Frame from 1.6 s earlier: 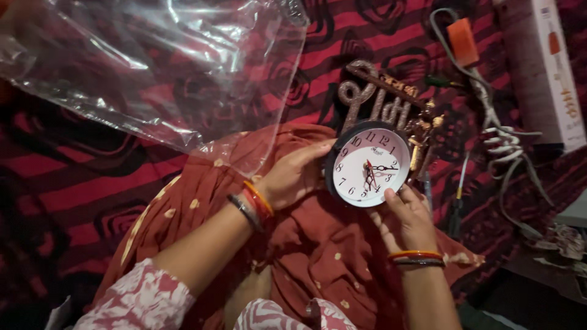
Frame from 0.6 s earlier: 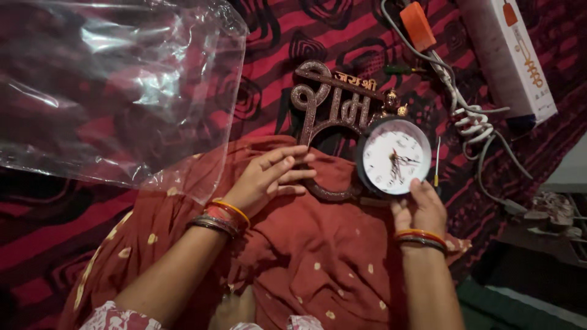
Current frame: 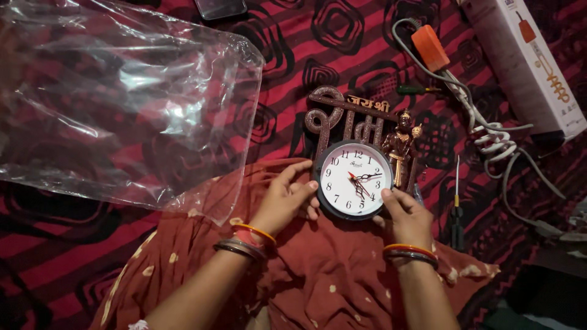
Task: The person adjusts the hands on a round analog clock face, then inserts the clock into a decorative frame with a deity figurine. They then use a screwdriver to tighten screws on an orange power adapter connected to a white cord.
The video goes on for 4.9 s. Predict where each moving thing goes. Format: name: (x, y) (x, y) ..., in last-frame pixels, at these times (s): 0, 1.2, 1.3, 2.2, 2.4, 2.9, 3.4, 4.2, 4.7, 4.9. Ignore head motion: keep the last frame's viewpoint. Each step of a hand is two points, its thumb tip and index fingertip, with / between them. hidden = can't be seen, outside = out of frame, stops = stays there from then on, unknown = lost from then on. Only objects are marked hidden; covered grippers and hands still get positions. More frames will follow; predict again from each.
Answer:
round white clock face with black rim: (354, 180) (359, 192) (359, 190) (353, 176) (358, 164) (325, 132) (325, 131) (372, 144) (381, 179) (382, 187)
decorative clock frame with deity figurine: (365, 142) (383, 160) (384, 160) (371, 150) (372, 136) (346, 108) (342, 104) (339, 107) stops
left hand: (313, 184)/(313, 163) (352, 142)/(338, 133) (364, 131)/(353, 124) (341, 137)/(321, 146) (339, 118)/(330, 112) (301, 84)/(296, 77) (298, 95)/(297, 84) (290, 106)/(291, 99) (296, 110)/(294, 108) (297, 105)/(296, 103)
right hand: (386, 191)/(384, 190) (398, 215)/(392, 213) (402, 222)/(398, 218) (399, 210)/(398, 206) (388, 211)/(388, 202) (359, 198)/(366, 181) (388, 191)/(387, 185) (397, 174)/(401, 173) (406, 211)/(413, 209) (405, 218)/(412, 217)

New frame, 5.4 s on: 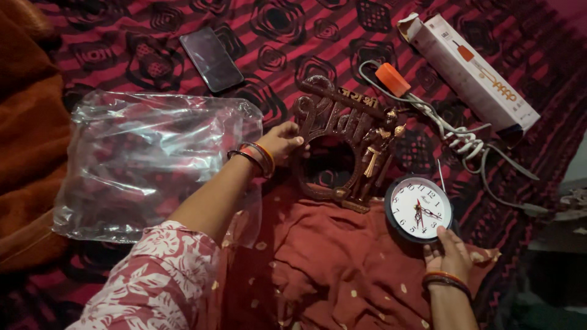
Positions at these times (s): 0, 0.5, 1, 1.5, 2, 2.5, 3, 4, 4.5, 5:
round white clock face with black rim: (419, 209) (427, 208) (347, 158) (333, 158) (334, 159) (336, 158) (336, 159) stops
decorative clock frame with deity figurine: (347, 139) (360, 110) (356, 124) (336, 133) (339, 134) (340, 133) (338, 135) (333, 132) stops
left hand: (303, 139)/(304, 136) (308, 116)/(308, 114) (313, 132)/(314, 131) (298, 140)/(299, 140) (306, 139)/(303, 139) (308, 139)/(301, 139) (310, 134)/(295, 143) (313, 133)/(295, 139) stops
right hand: (442, 230)/(447, 230) (443, 232)/(446, 229) (366, 189)/(369, 191) (357, 194)/(365, 183) (370, 186)/(370, 181) (368, 186)/(368, 187) (372, 159)/(376, 148) (350, 140)/(355, 135) (350, 140)/(353, 134) (352, 148)/(352, 137)

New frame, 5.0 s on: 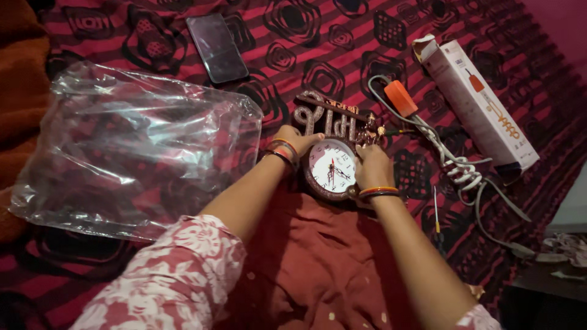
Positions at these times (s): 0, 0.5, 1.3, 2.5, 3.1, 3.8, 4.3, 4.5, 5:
left hand: (323, 137)/(303, 141) (316, 163)/(304, 165) (318, 156)/(307, 159) (320, 153)/(306, 157) (317, 152)/(303, 155) (319, 151)/(306, 157) (323, 148)/(309, 155) (319, 151)/(310, 156) (317, 154)/(309, 158)
right hand: (356, 157)/(357, 147) (345, 203)/(348, 192) (347, 204)/(348, 190) (349, 207)/(359, 181) (349, 206)/(357, 182) (350, 206)/(357, 182) (350, 206)/(367, 181) (351, 206)/(378, 185) (347, 193)/(342, 189)

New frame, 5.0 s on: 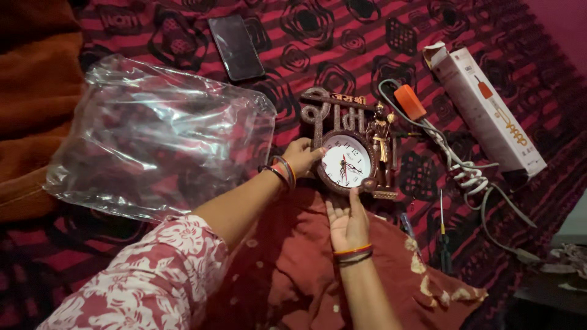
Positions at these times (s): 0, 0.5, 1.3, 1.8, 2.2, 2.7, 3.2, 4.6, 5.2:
round white clock face with black rim: (346, 161) (358, 162) (355, 192) (354, 188) (360, 196) (357, 202) (344, 171) (200, 153) (200, 153)
decorative clock frame with deity figurine: (352, 138) (365, 133) (358, 158) (364, 148) (365, 157) (342, 168) (338, 134) (210, 119) (210, 119)
clear plastic bag: (163, 142) (163, 142) (173, 118) (241, 70) (258, 92) (267, 97) (287, 95) (212, 131) (212, 131)
blue-grey tester screwdriver: (408, 227) (408, 227) (408, 227) (408, 227) (408, 227) (408, 227) (408, 227) (408, 227) (426, 183)
left hand: (327, 149)/(319, 153) (329, 137)/(317, 143) (281, 139)/(277, 125) (316, 131)/(333, 95) (309, 134)/(335, 101) (313, 135)/(340, 122) (321, 146)/(344, 132) (362, 157)/(368, 136) (386, 123)/(386, 114)
right hand: (356, 190)/(350, 186) (359, 174)/(356, 164) (376, 200)/(362, 193) (384, 190)/(366, 180) (383, 203)/(372, 193) (384, 198)/(366, 192) (365, 178)/(352, 171) (354, 217)/(350, 210) (416, 181)/(423, 181)

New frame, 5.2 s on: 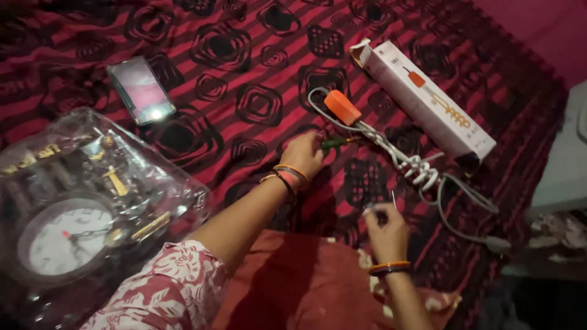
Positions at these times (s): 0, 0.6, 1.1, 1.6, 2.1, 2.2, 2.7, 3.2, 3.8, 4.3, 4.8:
orange-handled immersion heater with cord: (382, 142) (369, 139) (360, 204) (365, 206) (358, 205) (357, 204) (359, 206) (359, 206) (360, 204) (359, 204) (364, 205)
blue-grey tester screwdriver: (374, 213) (355, 119) (377, 201) (380, 216) (368, 220) (366, 219) (370, 231) (373, 248) (352, 231) (342, 220) (333, 219)
left hand: (321, 150)/(320, 139) (318, 140)/(313, 120) (320, 233)/(314, 193) (317, 232)/(315, 201) (311, 226)/(312, 195) (308, 222)/(310, 192) (306, 218)/(310, 189) (306, 216)/(310, 186) (306, 217)/(310, 188) (309, 222)/(309, 194) (308, 228)/(309, 199)
right hand: (368, 208)/(377, 205) (338, 129)/(348, 112) (353, 197)/(352, 184) (367, 210)/(370, 205) (365, 205)/(366, 202) (365, 202)/(367, 199) (362, 202)/(368, 198) (383, 222)/(361, 225) (343, 208)/(352, 204) (330, 206)/(336, 201) (326, 208)/(330, 206)

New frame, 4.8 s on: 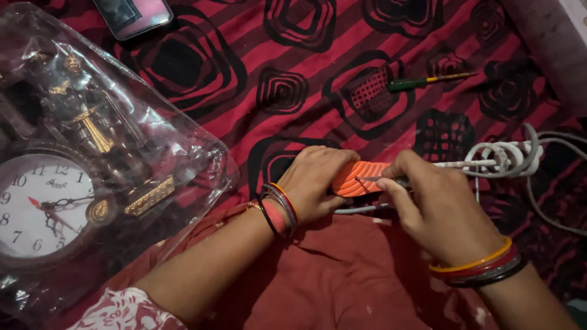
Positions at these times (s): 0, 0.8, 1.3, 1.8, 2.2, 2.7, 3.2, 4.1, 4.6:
orange-handled immersion heater with cord: (431, 169) (428, 172) (426, 160) (422, 149) (422, 148) (421, 148) (424, 154) (421, 149) (424, 162)
blue-grey tester screwdriver: (381, 182) (383, 188) (387, 176) (415, 178) (405, 177) (385, 176) (392, 176) (381, 178) (367, 176)
left hand: (346, 197)/(356, 158) (349, 201)/(356, 159) (345, 189)/(355, 149) (343, 181)/(353, 140) (342, 182)/(352, 137) (346, 182)/(351, 140) (345, 187)/(352, 145) (341, 185)/(352, 140) (344, 193)/(356, 150)
right hand: (382, 183)/(390, 179) (397, 201)/(403, 189) (403, 195)/(409, 185) (408, 182)/(409, 180) (400, 182)/(403, 178) (376, 182)/(385, 175) (389, 177)/(398, 171) (392, 195)/(398, 185) (389, 208)/(377, 173)

